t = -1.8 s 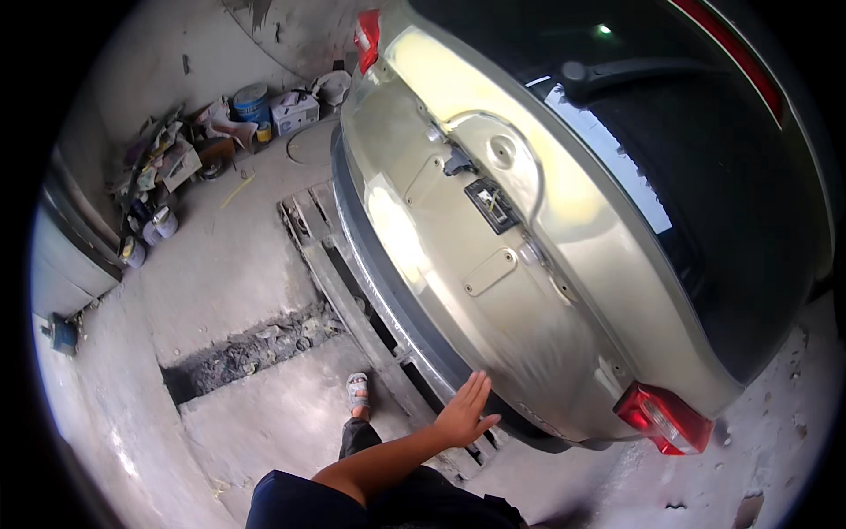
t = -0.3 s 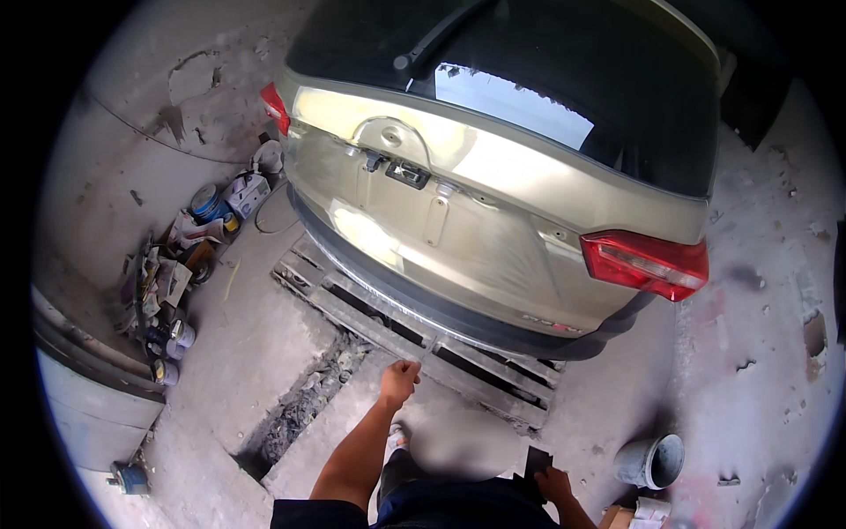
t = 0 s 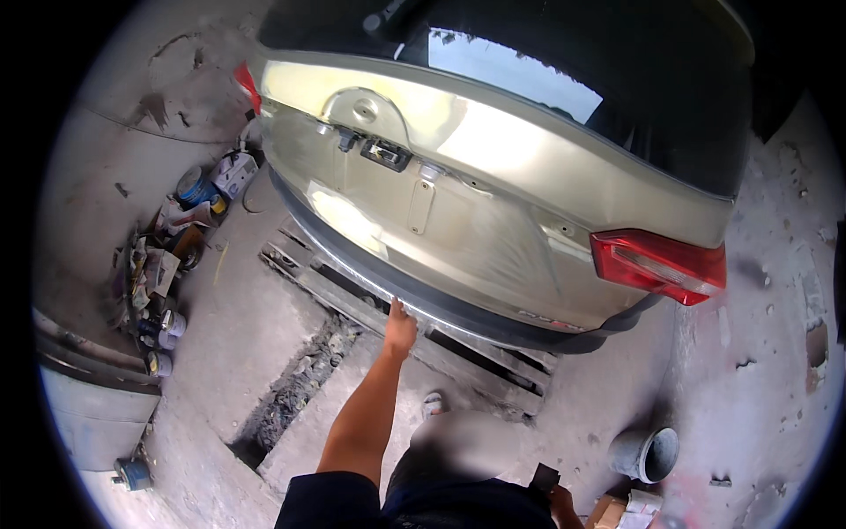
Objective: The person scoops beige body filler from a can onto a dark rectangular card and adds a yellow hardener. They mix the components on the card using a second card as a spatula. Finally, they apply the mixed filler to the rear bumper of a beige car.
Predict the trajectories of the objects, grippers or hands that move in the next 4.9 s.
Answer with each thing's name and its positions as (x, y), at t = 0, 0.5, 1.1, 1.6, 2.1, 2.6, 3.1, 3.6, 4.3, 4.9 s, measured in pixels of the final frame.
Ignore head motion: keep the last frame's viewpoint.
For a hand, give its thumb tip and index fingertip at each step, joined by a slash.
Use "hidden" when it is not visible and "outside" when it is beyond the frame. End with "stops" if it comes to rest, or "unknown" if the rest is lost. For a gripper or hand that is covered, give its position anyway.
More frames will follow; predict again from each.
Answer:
dark rectangular metal card: (543, 480) (569, 473) (585, 454) (591, 449) (578, 450) (571, 437) (554, 421) (516, 456) (407, 520) (396, 503)
dark rectangular metal card: hidden hidden hidden hidden hidden hidden hidden hidden (405, 502) (402, 475)
left hand: (411, 313)/(404, 299) (468, 303)/(440, 286) (430, 293)/(412, 260) (432, 294)/(414, 261) (448, 309)/(438, 274) (456, 438)/(453, 439) (497, 418)/(488, 422) (507, 460)/(502, 450) (385, 520)/(381, 516) outside
right hand: (540, 493)/(547, 495) (563, 486)/(566, 488) (584, 470)/(589, 469) (594, 468)/(592, 463) (576, 466)/(580, 464) (570, 449)/(574, 453) (560, 429)/(567, 430) (524, 459)/(530, 449) (411, 521)/(421, 509) (406, 501)/(418, 493)

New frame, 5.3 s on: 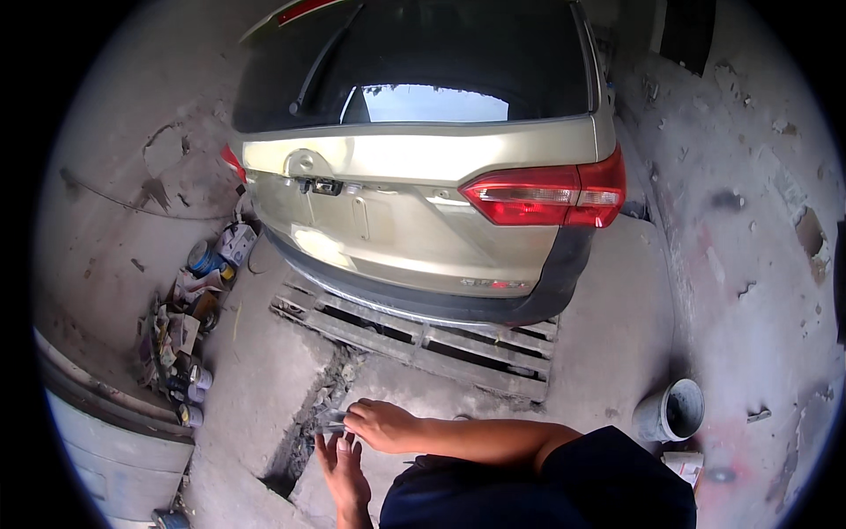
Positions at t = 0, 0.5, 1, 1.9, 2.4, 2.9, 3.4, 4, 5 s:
dark rectangular metal card: (336, 422) (300, 441) (300, 431) (321, 431) (300, 438) (319, 446) (306, 465) (314, 458) (305, 460)
dark rectangular metal card: (347, 414) (334, 425) (366, 424) (348, 384) (359, 415) (354, 405) (333, 404) (324, 442) (330, 446)
left hand: (337, 443)/(320, 432) (272, 449)/(281, 438) (288, 436)/(280, 426) (310, 436)/(299, 419) (300, 439)/(284, 429) (312, 447)/(298, 433) (307, 467)/(295, 460) (316, 457)/(302, 454) (312, 463)/(296, 458)
right hand: (355, 433)/(356, 426) (362, 438)/(362, 432) (362, 419)/(352, 400) (344, 378)/(330, 348) (371, 411)/(357, 397) (342, 395)/(350, 399) (329, 397)/(324, 384) (334, 451)/(315, 439) (349, 451)/(320, 439)

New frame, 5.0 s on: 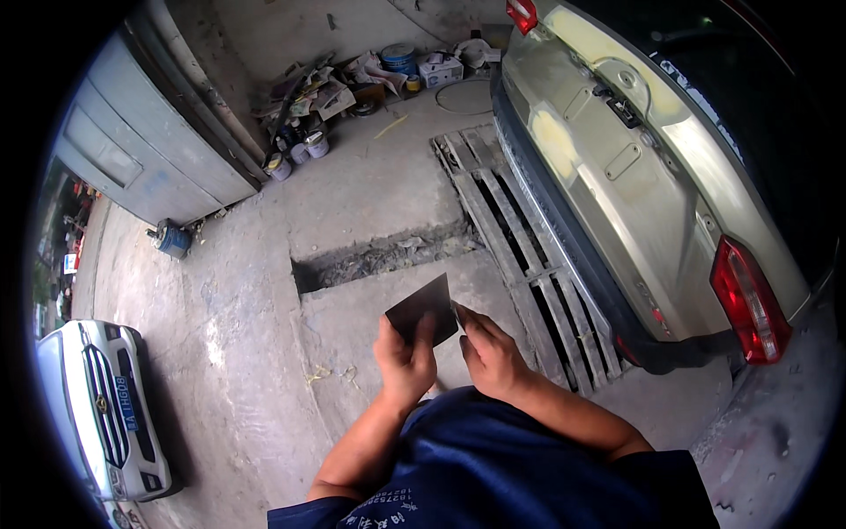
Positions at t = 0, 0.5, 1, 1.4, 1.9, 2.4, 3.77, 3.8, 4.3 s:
dark rectangular metal card: (423, 312) (422, 312) (384, 308) (401, 314) (405, 315) (378, 317) (357, 309) (358, 305) (341, 276)
dark rectangular metal card: (459, 319) (456, 318) (466, 314) (447, 330) (473, 370) (450, 335) (425, 273) (428, 270) (411, 258)
left hand: (427, 321)/(417, 303) (425, 318)/(415, 310) (392, 308)/(377, 288) (404, 310)/(388, 293) (410, 314)/(404, 288) (382, 317)/(370, 300) (369, 274)/(368, 287) (366, 269)/(364, 283) (340, 240)/(339, 252)
right hand: (470, 339)/(458, 305) (468, 340)/(456, 301) (472, 325)/(464, 310) (462, 341)/(440, 318) (463, 351)/(460, 353) (445, 308)/(466, 309) (414, 264)/(428, 260) (415, 261)/(429, 257) (401, 249)/(411, 246)

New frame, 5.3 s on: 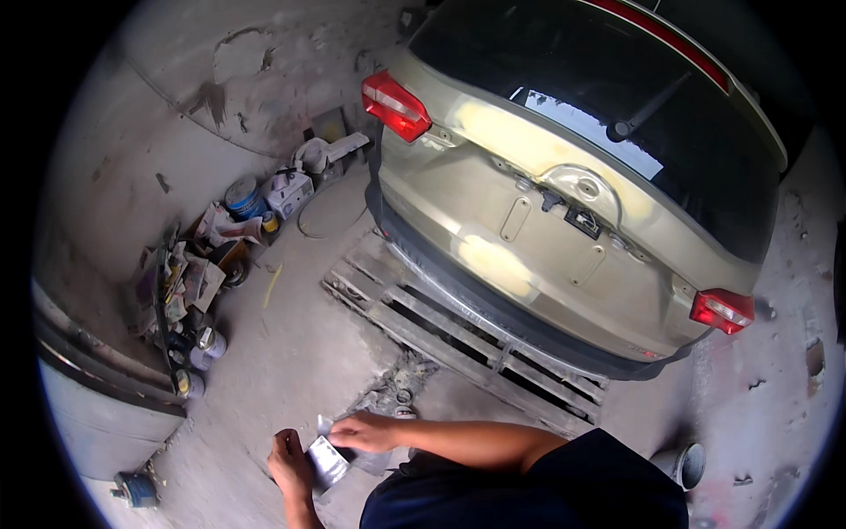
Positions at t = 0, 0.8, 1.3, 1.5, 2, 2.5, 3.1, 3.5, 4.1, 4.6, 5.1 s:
dark rectangular metal card: (325, 463) (215, 350) (193, 312) (192, 295) (194, 253) (192, 248) (177, 223) (167, 226) (177, 227) (165, 225) (157, 217)
dark rectangular metal card: (338, 434) (265, 334) (211, 299) (209, 282) (219, 228) (223, 215) (195, 222) (198, 219) (187, 195) (183, 214) (174, 216)
left hand: (289, 436)/(288, 434) (197, 324)/(200, 328) (201, 285)/(201, 288) (200, 270)/(200, 273) (203, 234)/(203, 239) (186, 234)/(198, 244) (178, 221)/(175, 216) (168, 223)/(165, 220) (171, 228)/(173, 221) (159, 224)/(164, 218) (151, 216)/(155, 215)
right hand: (333, 440)/(336, 439) (259, 334)/(267, 331) (210, 300)/(215, 299) (208, 281)/(213, 283) (213, 224)/(218, 228) (228, 214)/(227, 200) (192, 220)/(189, 221) (196, 213)/(194, 213) (186, 195)/(183, 196) (181, 210)/(175, 212) (175, 212)/(169, 212)

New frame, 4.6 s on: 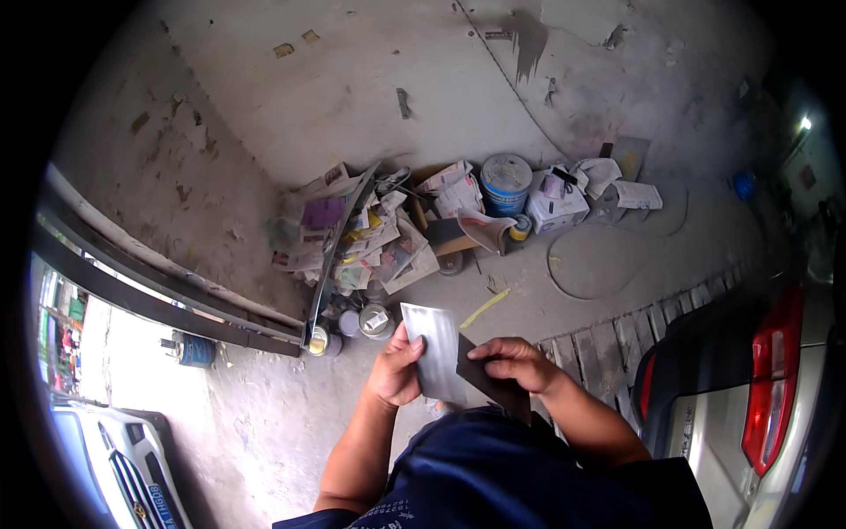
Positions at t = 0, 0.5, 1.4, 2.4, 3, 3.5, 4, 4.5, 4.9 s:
dark rectangular metal card: (434, 350) (421, 329) (404, 335) (384, 309) (396, 315) (415, 347) (418, 359) (415, 377) (418, 365)
dark rectangular metal card: (492, 378) (467, 357) (474, 351) (443, 392) (449, 373) (498, 307) (501, 327) (444, 363) (455, 304)
left hand: (423, 343)/(430, 314) (410, 337)/(411, 296) (388, 324)/(405, 302) (391, 334)/(369, 285) (392, 339)/(381, 288) (401, 344)/(404, 315) (405, 338)/(412, 312) (389, 333)/(423, 324) (388, 328)/(432, 330)
right hand: (488, 358)/(469, 341) (470, 347)/(453, 329) (475, 341)/(460, 321) (443, 367)/(423, 349) (449, 352)/(427, 334) (497, 298)/(479, 272) (495, 317)/(470, 298) (440, 349)/(416, 333) (453, 296)/(433, 277)

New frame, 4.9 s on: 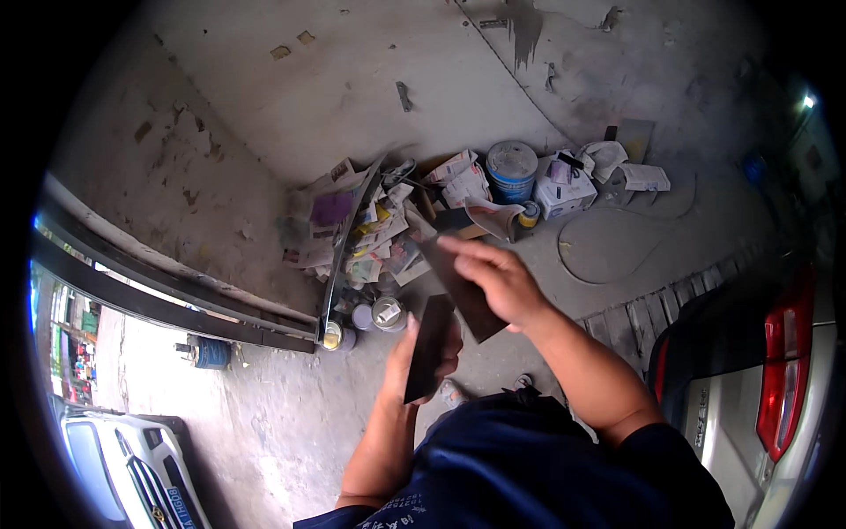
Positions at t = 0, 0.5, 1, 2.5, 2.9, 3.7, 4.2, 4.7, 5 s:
dark rectangular metal card: (428, 348) (428, 320) (435, 344) (464, 313) (482, 340) (446, 355) (405, 363) (362, 348) (401, 354)
dark rectangular metal card: (464, 286) (471, 350) (466, 303) (500, 359) (533, 285) (440, 300) (386, 309) (427, 305) (443, 317)
left hand: (398, 312)/(442, 313) (397, 320)/(435, 299) (410, 330)/(443, 313) (456, 319)/(449, 304) (482, 338)/(476, 327) (417, 332)/(421, 331) (397, 340)/(392, 336) (343, 326)/(356, 331) (383, 321)/(384, 315)
right hand: (462, 277)/(442, 259) (471, 336)/(452, 321) (472, 299)/(459, 276) (491, 346)/(498, 340) (533, 279)/(541, 285) (450, 312)/(459, 306) (394, 320)/(403, 315) (420, 304)/(431, 301) (439, 314)/(426, 297)

